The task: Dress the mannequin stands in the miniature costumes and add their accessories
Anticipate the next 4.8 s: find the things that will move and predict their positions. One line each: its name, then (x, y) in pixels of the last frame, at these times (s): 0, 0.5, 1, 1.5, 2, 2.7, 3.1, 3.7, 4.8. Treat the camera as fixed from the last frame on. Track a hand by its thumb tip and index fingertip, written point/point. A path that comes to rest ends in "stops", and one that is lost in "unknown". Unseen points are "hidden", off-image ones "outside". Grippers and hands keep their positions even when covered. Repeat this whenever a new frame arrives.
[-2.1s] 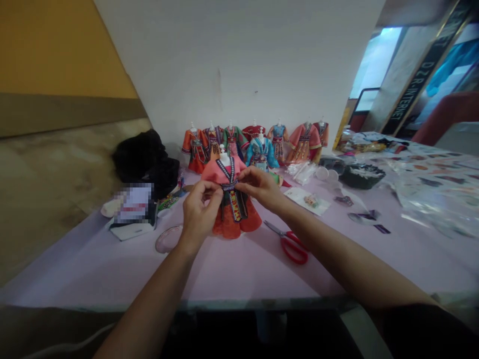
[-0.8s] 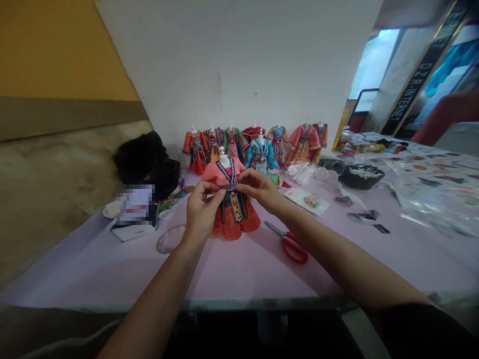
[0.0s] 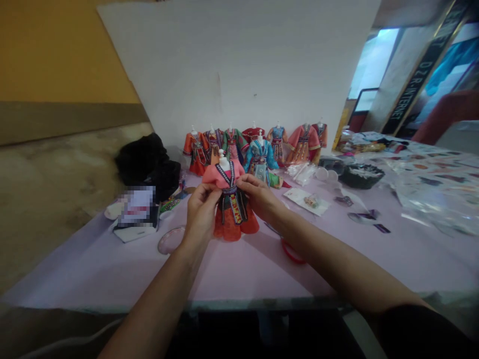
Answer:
left hand: (224, 188)/(217, 191) (223, 189)/(218, 193) (222, 190)/(216, 192) (225, 193)/(219, 193) (223, 192)/(218, 194) (222, 188)/(216, 193) (220, 191)/(215, 195) (210, 190)/(200, 187) (197, 188)/(197, 178)
right hand: (235, 182)/(241, 185) (235, 182)/(240, 187) (233, 182)/(237, 185) (236, 187)/(237, 188) (236, 187)/(236, 187) (235, 183)/(236, 188) (240, 187)/(237, 185) (257, 184)/(260, 181) (270, 179)/(267, 165)

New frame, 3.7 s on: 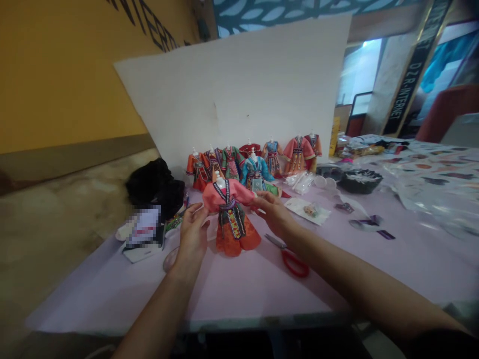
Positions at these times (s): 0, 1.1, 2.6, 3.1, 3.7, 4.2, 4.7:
pink and red costume with dark apron on a mannequin: (231, 213) (231, 215) (230, 216) (228, 215) (199, 189) (191, 177) (193, 177)
turquoise costume on a mannequin: (256, 174) (256, 174) (256, 174) (256, 174) (255, 181) (254, 180) (242, 162)
left hand: (209, 209)/(201, 205) (197, 207)/(197, 198) (218, 177)/(221, 172) (218, 175)/(218, 171) (183, 151)/(182, 148) (171, 145)/(171, 142) (176, 147)/(176, 144)
right hand: (253, 199)/(256, 195) (263, 194)/(260, 181) (250, 212)/(243, 196) (242, 212)/(236, 197) (255, 148)/(255, 146) (249, 151)/(253, 156) (240, 134)/(239, 137)

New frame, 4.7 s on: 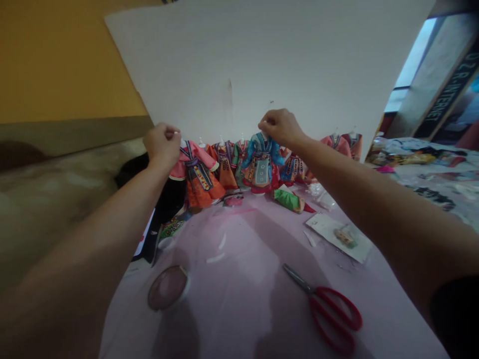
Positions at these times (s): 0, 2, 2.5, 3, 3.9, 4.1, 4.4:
pink and red costume with dark apron on a mannequin: (197, 176) hidden (246, 171) stops
small embroidered fabric accessory: (344, 237) (344, 237) (344, 237) (339, 231) (360, 225) (362, 227) (364, 220)
white card in a clear sleeve: (338, 237) (338, 237) (338, 237) (338, 237) (349, 235) (350, 241) (354, 246)
right hand: (264, 125)/(261, 129) (310, 140)/(310, 141) (403, 203)/(402, 206) (352, 233)/(344, 231) (374, 218)/(369, 222) (368, 222)/(368, 226) (372, 215)/(377, 217)

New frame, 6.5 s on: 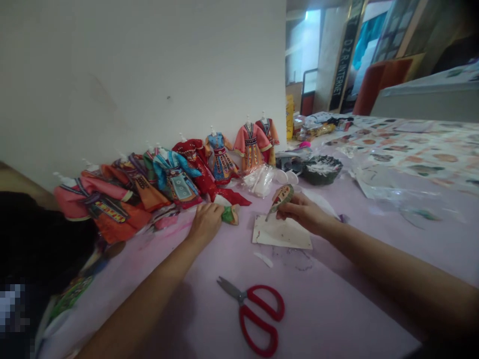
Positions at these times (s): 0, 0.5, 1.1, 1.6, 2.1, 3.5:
small embroidered fabric accessory: (281, 198) (222, 208) hidden hidden hidden hidden
green miniature garment: (228, 214) (229, 236) (215, 239) (224, 234) (223, 228) (233, 199)
left hand: (220, 215)/(223, 216) (218, 234)/(221, 235) (208, 242)/(213, 239) (224, 223)/(227, 224) (218, 232)/(225, 224) (222, 208)/(231, 199)
right hand: (277, 209)/(276, 207) (223, 216)/(222, 217) (218, 239)/(218, 236) (233, 233)/(227, 225) (236, 240)/(233, 238) (253, 255)/(247, 256)

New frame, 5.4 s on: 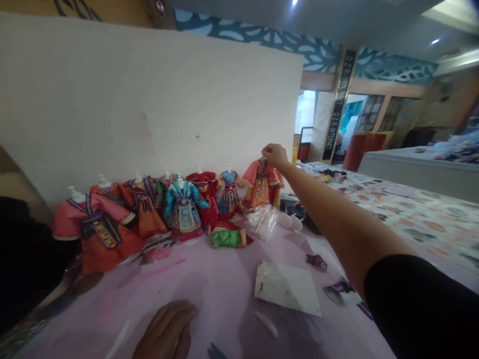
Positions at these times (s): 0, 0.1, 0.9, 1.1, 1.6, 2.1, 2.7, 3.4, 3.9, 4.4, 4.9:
pink and orange costume on a mannequin: (261, 182) (262, 181) (240, 207) (216, 245) (169, 309) (162, 310) (157, 319) (143, 342) (162, 320) (159, 319) (157, 325)
right hand: (266, 154)/(262, 155) (266, 152)/(263, 152) (238, 147)/(235, 147) (210, 175)/(209, 174) (134, 244)/(143, 233) (82, 285)/(92, 270) (72, 295)/(92, 275) (80, 293)/(87, 275) (78, 289)/(90, 271) (107, 268)/(112, 262) (106, 267)/(100, 269)

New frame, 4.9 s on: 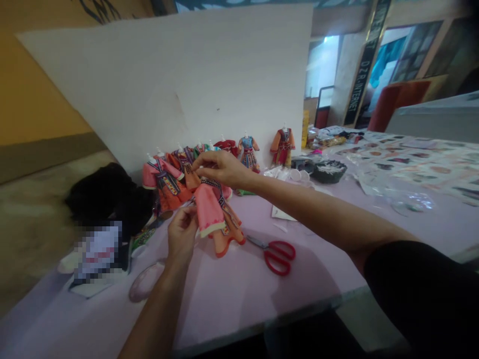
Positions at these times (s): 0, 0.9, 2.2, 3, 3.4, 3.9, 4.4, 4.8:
pink and orange costume on a mannequin: (217, 214) (215, 211) (223, 206) stops
roll of white tape: (146, 282) (146, 282) (157, 276) (174, 272) (177, 273) (178, 275) (176, 279) (177, 271)
left hand: (203, 212)/(197, 213) (146, 258)/(147, 258) (160, 290)/(152, 297) (176, 293)/(173, 300) (182, 293)/(178, 300) (182, 293)/(180, 298) (179, 289)/(181, 283) (169, 285)/(172, 279)
right hand: (197, 171)/(194, 173) (191, 174)/(189, 169) (199, 148)/(200, 153) (186, 282)/(185, 268) (188, 280)/(194, 275) (186, 277)/(193, 270) (190, 278)/(195, 270) (275, 257)/(272, 251)

